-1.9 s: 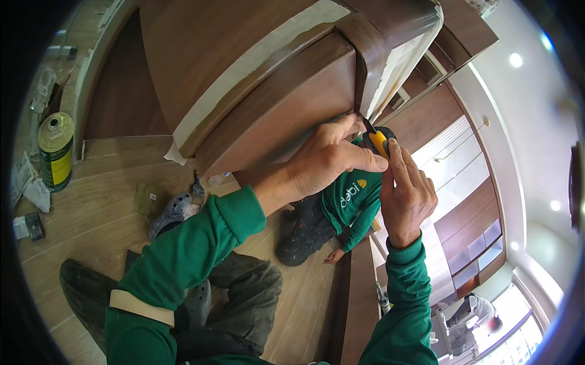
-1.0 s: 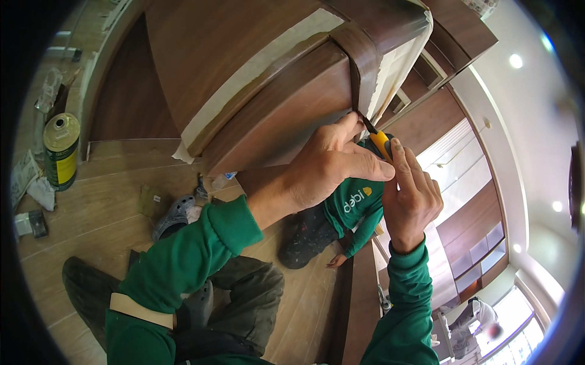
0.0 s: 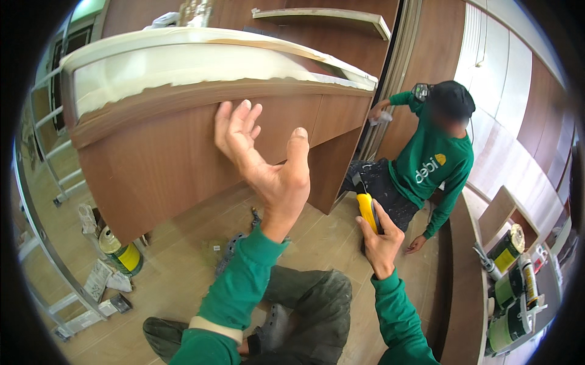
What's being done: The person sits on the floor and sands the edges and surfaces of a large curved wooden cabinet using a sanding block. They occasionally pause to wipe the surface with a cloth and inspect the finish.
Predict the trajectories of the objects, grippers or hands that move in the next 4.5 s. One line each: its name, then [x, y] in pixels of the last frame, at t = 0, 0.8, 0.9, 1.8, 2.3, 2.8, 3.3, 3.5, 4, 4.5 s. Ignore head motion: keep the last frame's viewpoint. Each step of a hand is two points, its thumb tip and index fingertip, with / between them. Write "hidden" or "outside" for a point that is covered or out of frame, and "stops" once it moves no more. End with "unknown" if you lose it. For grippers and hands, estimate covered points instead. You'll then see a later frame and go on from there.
yellow utility knife: [366, 206] [360, 231] [354, 229] [289, 254] [277, 245] stops
folded black sandpaper: [208, 307] [208, 307] [208, 307] [208, 307] [211, 313] [227, 297] [328, 219] [339, 175] [365, 159] [383, 143]
left hand: [295, 131]/[245, 101] [292, 105]/[278, 85] [276, 113]/[270, 88] [166, 315]/[166, 314] [211, 320]/[191, 305] [223, 298]/[221, 296] [197, 284]/[200, 281] [175, 295]/[176, 296] [188, 299]/[186, 298] [190, 300]/[184, 298]
right hand: [359, 220]/[375, 200] [353, 240]/[364, 230] [347, 239]/[358, 229] [289, 246]/[287, 253] [280, 248]/[287, 241] [241, 281]/[242, 276] [332, 197]/[329, 191] [331, 152]/[329, 140] [373, 138]/[324, 117] [361, 102]/[361, 112]

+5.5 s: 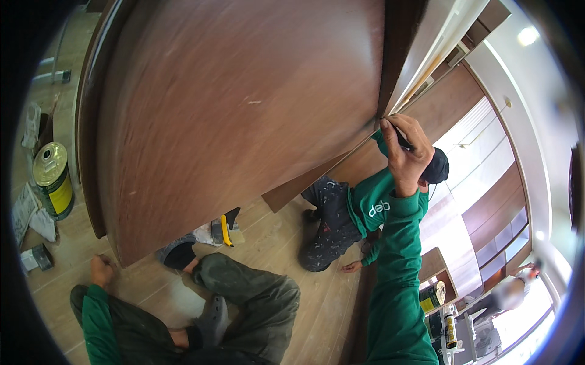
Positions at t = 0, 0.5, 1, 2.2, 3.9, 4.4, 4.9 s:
folded black sandpaper: [400, 138] [394, 142] [389, 136] [394, 142] [378, 235] [215, 278] outside
left hand: [112, 265]/[107, 261] [111, 266]/[108, 262] [113, 269]/[107, 264] [119, 265]/[111, 259] [117, 261]/[113, 253] [217, 288]/[192, 254] [83, 327]/[74, 302]
right hand: [383, 123]/[390, 118] [380, 119]/[391, 118] [375, 113]/[387, 111] [379, 112]/[397, 110] [360, 211]/[367, 207] [228, 271]/[197, 254] [216, 219]/[214, 221]

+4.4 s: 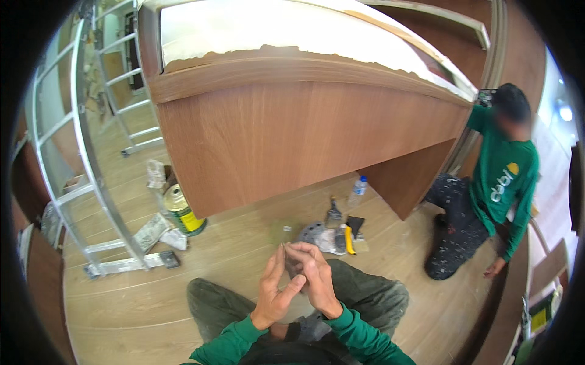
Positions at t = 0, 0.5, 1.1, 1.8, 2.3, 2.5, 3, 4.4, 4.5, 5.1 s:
folded black sandpaper: [292, 263] [151, 244] [141, 130] [204, 89] [184, 99] [221, 84] [225, 86] [168, 78] [210, 65] [246, 68]
left hand: [302, 277]/[287, 249] [164, 235]/[165, 225] [157, 115]/[155, 95] [210, 83]/[225, 62] [196, 89]/[209, 73] [231, 78]/[246, 61] [231, 80]/[248, 65] [201, 81]/[219, 19] [230, 78]/[267, 18] [253, 70]/[299, 17]
right hand: [307, 260]/[290, 249] [335, 229]/[335, 231] [325, 257]/[324, 258] [325, 258]/[325, 259] stops

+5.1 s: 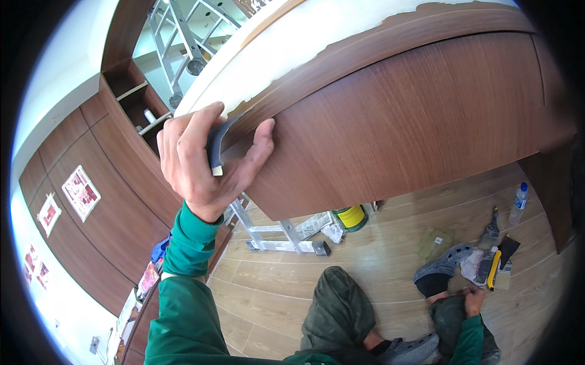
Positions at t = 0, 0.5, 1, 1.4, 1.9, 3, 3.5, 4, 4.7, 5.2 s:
folded black sandpaper: [217, 143] [218, 162] [224, 157] [243, 147] [225, 159] [197, 176] [232, 146] [222, 152] [198, 173] [189, 170]
left hand: [257, 121]/[212, 100] [239, 140]/[219, 133] [246, 138]/[229, 133] [260, 129]/[242, 121] [246, 138]/[228, 133] [214, 157]/[202, 160] [246, 121]/[232, 120] [242, 131]/[228, 131] [214, 157]/[204, 156] [225, 148]/[186, 137]

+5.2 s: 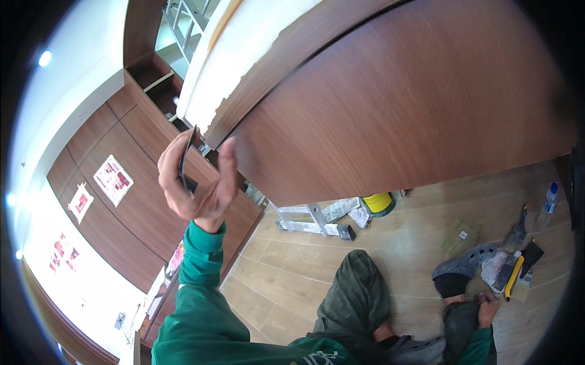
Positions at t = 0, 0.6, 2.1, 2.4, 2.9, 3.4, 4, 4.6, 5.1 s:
folded black sandpaper: [186, 164] [186, 158] [223, 153] [220, 162] [223, 154] [182, 161] [198, 212] [406, 284] [298, 245]
left hand: [222, 141]/[180, 136] [224, 131]/[183, 128] [241, 133]/[218, 131] [235, 142]/[218, 141] [246, 136]/[224, 133] [199, 146]/[174, 145] [210, 202]/[191, 202] [395, 304]/[410, 271] [396, 262]/[396, 262]
right hand: [482, 296]/[482, 295] [481, 294]/[482, 294] [483, 294]/[483, 295] [483, 294]/[483, 298] [484, 292]/[483, 294] [482, 293]/[482, 293] [499, 279]/[500, 276] [399, 275]/[417, 260] [318, 187]/[308, 139]

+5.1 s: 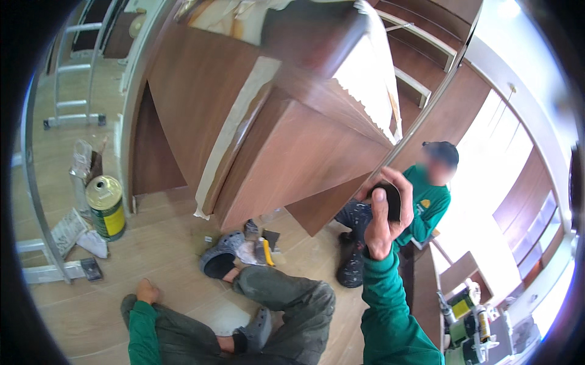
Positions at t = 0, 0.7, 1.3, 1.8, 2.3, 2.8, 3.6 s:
folded black sandpaper: [390, 201] [378, 148] [376, 151] [372, 150] [360, 145] [377, 153] [364, 146]
right hand: [382, 186]/[383, 172] [363, 133]/[379, 123] [360, 129]/[374, 125] [354, 122]/[365, 122] [333, 114]/[350, 110] [356, 133]/[370, 125] [341, 123]/[356, 115]

